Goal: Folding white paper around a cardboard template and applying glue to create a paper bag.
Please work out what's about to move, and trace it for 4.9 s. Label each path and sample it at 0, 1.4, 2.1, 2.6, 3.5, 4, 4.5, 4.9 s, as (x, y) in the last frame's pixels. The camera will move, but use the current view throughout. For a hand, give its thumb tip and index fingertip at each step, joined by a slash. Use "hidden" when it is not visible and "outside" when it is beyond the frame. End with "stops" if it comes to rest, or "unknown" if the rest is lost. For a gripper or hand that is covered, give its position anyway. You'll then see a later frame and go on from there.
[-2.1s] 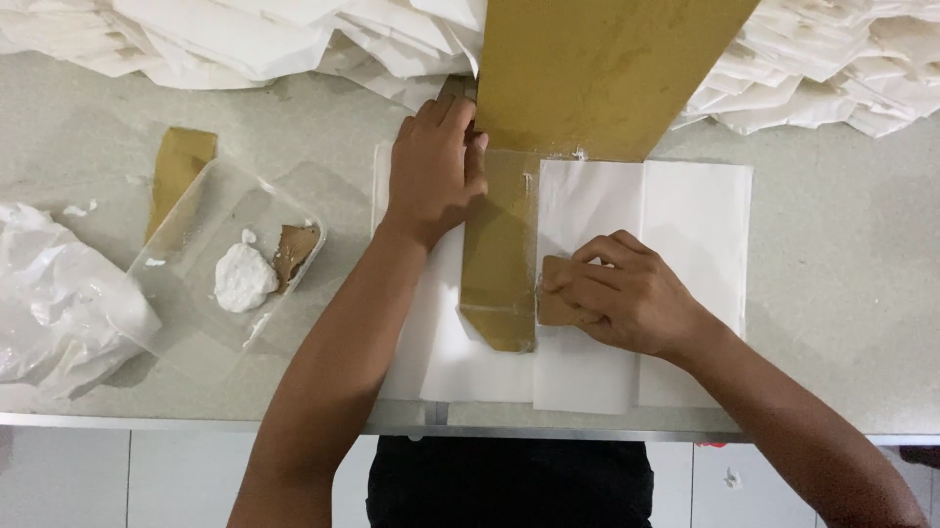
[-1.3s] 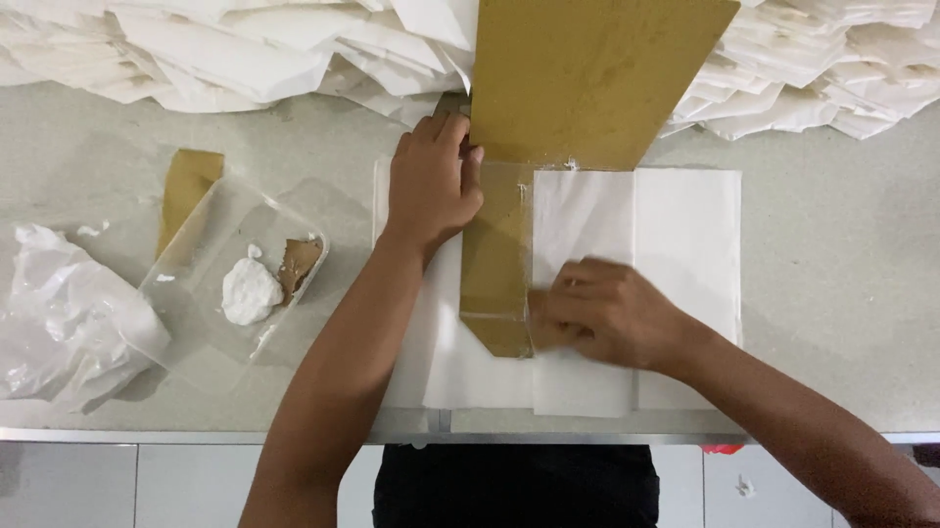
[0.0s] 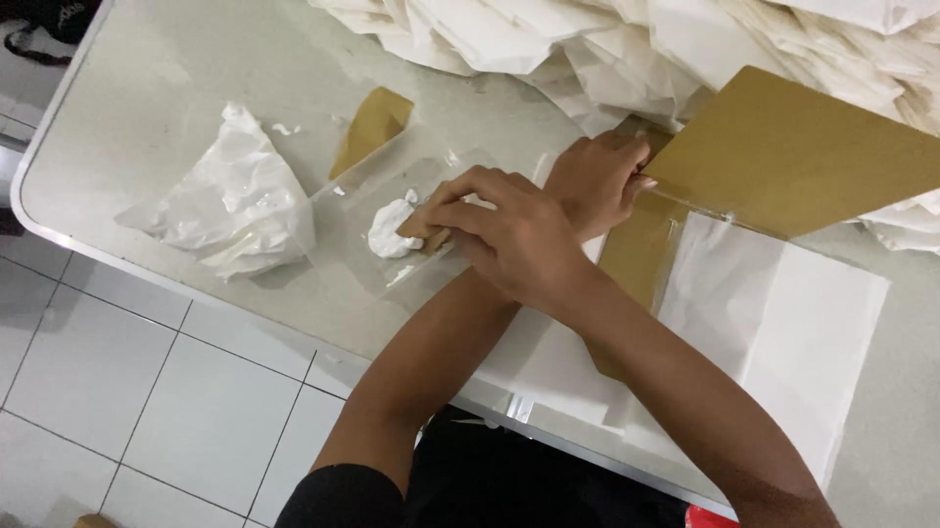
right hand: (446, 219)/(424, 218) (759, 230)/(767, 243) (758, 239)/(763, 248) (761, 237)/(766, 247) (776, 239)/(774, 253) (790, 246)/(792, 257) (786, 241)/(787, 247) (768, 249)/(772, 240)

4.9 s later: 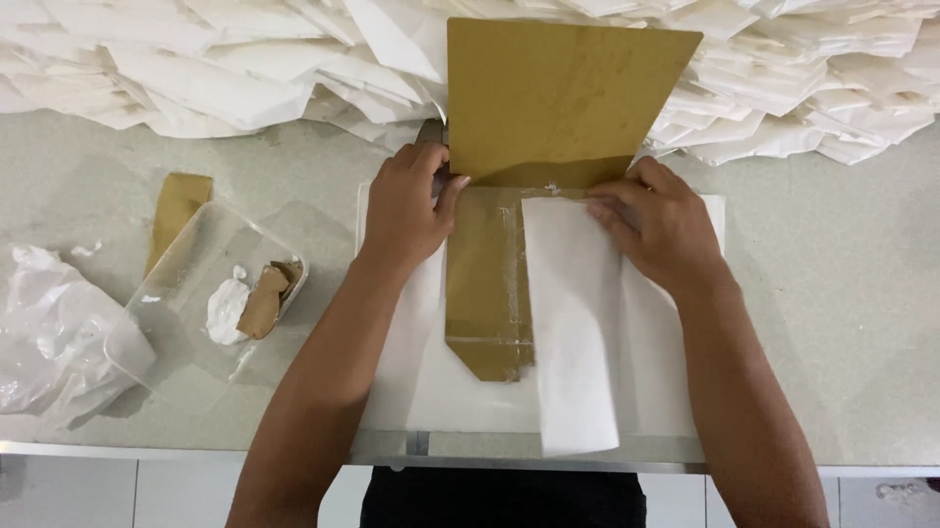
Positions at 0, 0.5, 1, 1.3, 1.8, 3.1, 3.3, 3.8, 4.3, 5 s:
white paper sheet: (535, 318) (527, 313) (523, 312) stops
left hand: (465, 177)/(449, 166) (459, 179)/(446, 168) (458, 177)/(445, 167) (458, 180)/(447, 168) (456, 179)/(448, 166) (461, 177)/(447, 170) (461, 178)/(447, 171) (430, 224)/(422, 162) (427, 238)/(407, 191) (426, 221)/(409, 194)
right hand: (595, 207)/(598, 197) (594, 205)/(604, 212) (588, 202)/(596, 189) (577, 198)/(577, 192) (597, 178)/(594, 176) (585, 207)/(596, 197) (586, 197)/(589, 192) stops

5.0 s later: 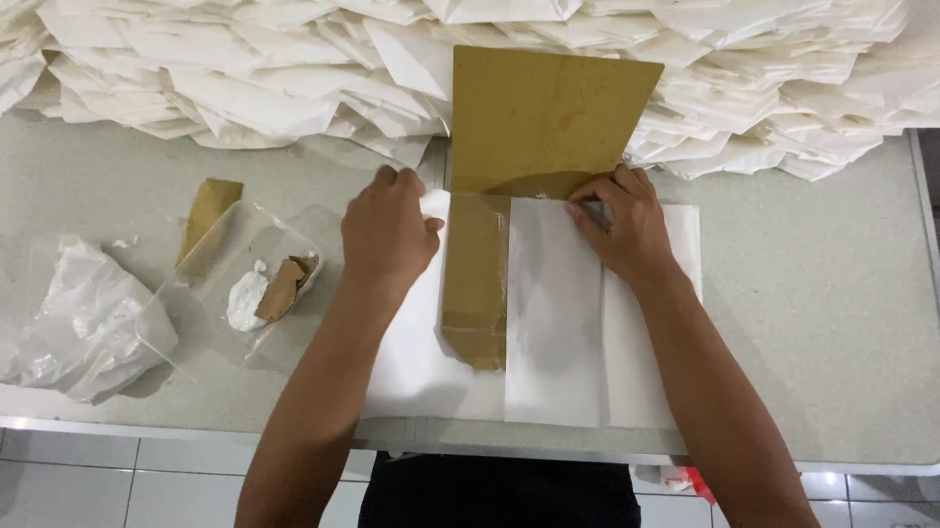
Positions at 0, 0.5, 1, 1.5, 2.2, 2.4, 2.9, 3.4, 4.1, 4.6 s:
left hand: (429, 222)/(415, 198) (406, 205)/(391, 176) (407, 195)/(391, 195) (413, 191)/(402, 182) (502, 203)/(499, 187) (518, 212)/(520, 198) (518, 215)/(518, 207) (517, 213)/(517, 206) (520, 216)/(523, 211) (500, 304)/(516, 294)
right hand: (572, 203)/(576, 198) (572, 201)/(577, 199) (576, 200)/(580, 199) (572, 204)/(579, 201) (568, 206)/(578, 205) (568, 206)/(581, 205) (560, 210)/(577, 204) (545, 231)/(575, 204) (543, 232)/(573, 203) (550, 225)/(573, 204)

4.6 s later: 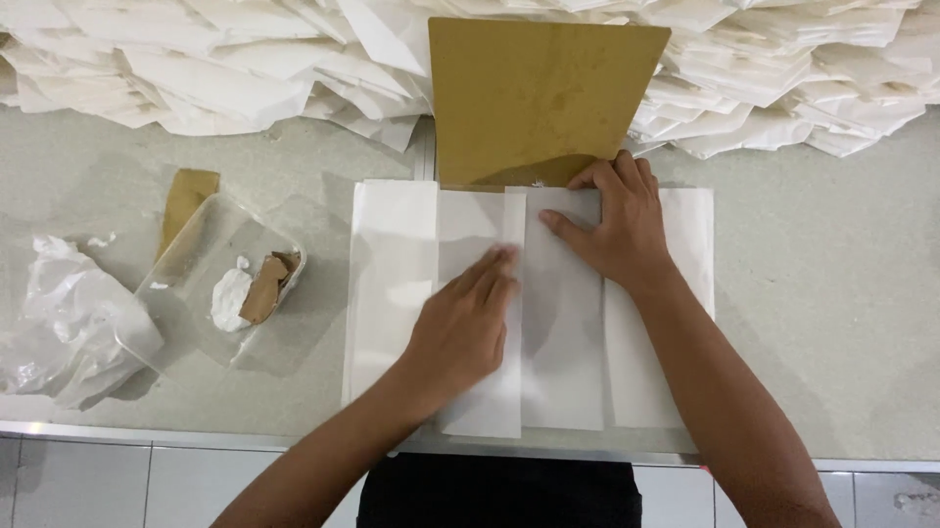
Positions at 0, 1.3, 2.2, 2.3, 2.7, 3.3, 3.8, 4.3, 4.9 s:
left hand: (495, 302)/(513, 290) (485, 210)/(477, 205) (485, 203)/(488, 203) (471, 190)/(477, 200) (483, 191)/(488, 179) (488, 200)/(497, 191) (409, 177)/(428, 175) (406, 188)/(413, 198) (398, 181)/(406, 145)

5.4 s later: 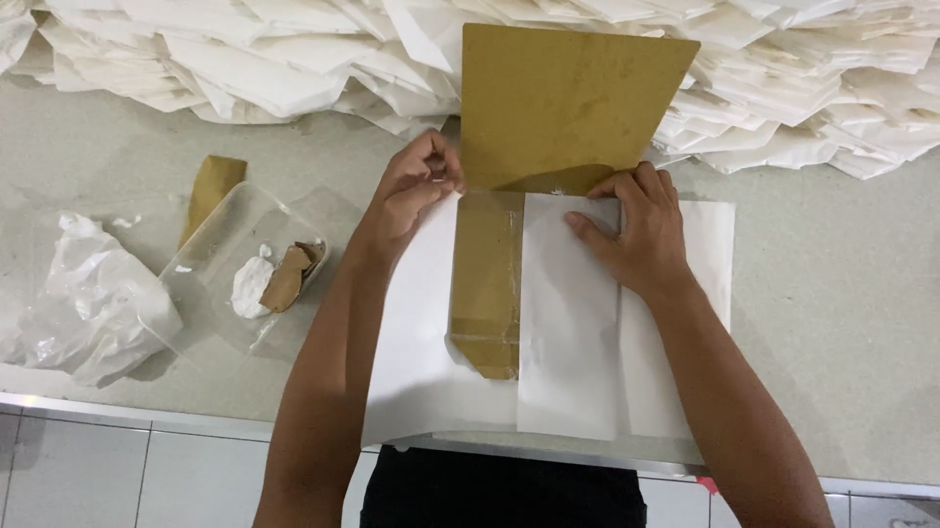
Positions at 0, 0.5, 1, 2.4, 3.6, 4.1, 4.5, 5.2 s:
left hand: (447, 191)/(460, 170) (502, 189)/(490, 181) (510, 193)/(503, 190) (514, 188)/(513, 189) (517, 191)/(516, 191) (516, 190)/(514, 192) (523, 200)/(517, 195) (515, 245)/(532, 216)
right hand: (575, 217)/(596, 200) (573, 215)/(594, 200) (574, 215)/(596, 199) (568, 214)/(605, 184) (559, 219)/(553, 218) (562, 216)/(546, 209) (562, 222)/(555, 211) (560, 222)/(555, 201)

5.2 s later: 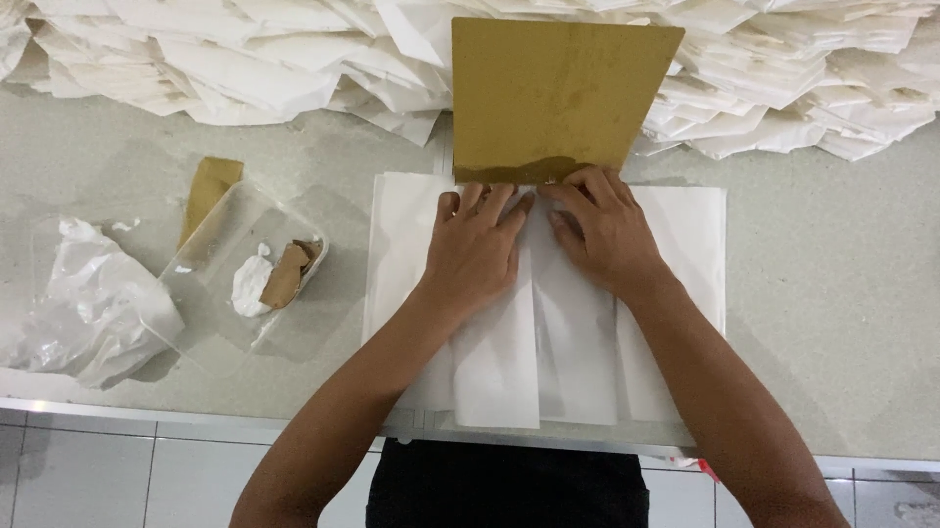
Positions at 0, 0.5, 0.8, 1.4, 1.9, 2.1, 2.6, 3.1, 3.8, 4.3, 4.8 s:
left hand: (510, 236)/(526, 208) (499, 316)/(524, 315) (509, 355)/(526, 358) (516, 350)/(519, 348) (506, 306)/(533, 307) (494, 239)/(518, 229) (454, 201)/(449, 207) (449, 251)/(432, 212) (460, 419)/(456, 287) (504, 186)/(449, 136) (490, 198)/(452, 145)
right hand: (553, 212)/(548, 192) (556, 212)/(545, 196) (555, 210)/(546, 196) (554, 210)/(544, 196) (556, 209)/(547, 196) (557, 209)/(546, 194) (568, 195)/(579, 194) (569, 192)/(589, 196) (570, 193)/(587, 197) (573, 191)/(587, 198) (616, 165)/(648, 149)

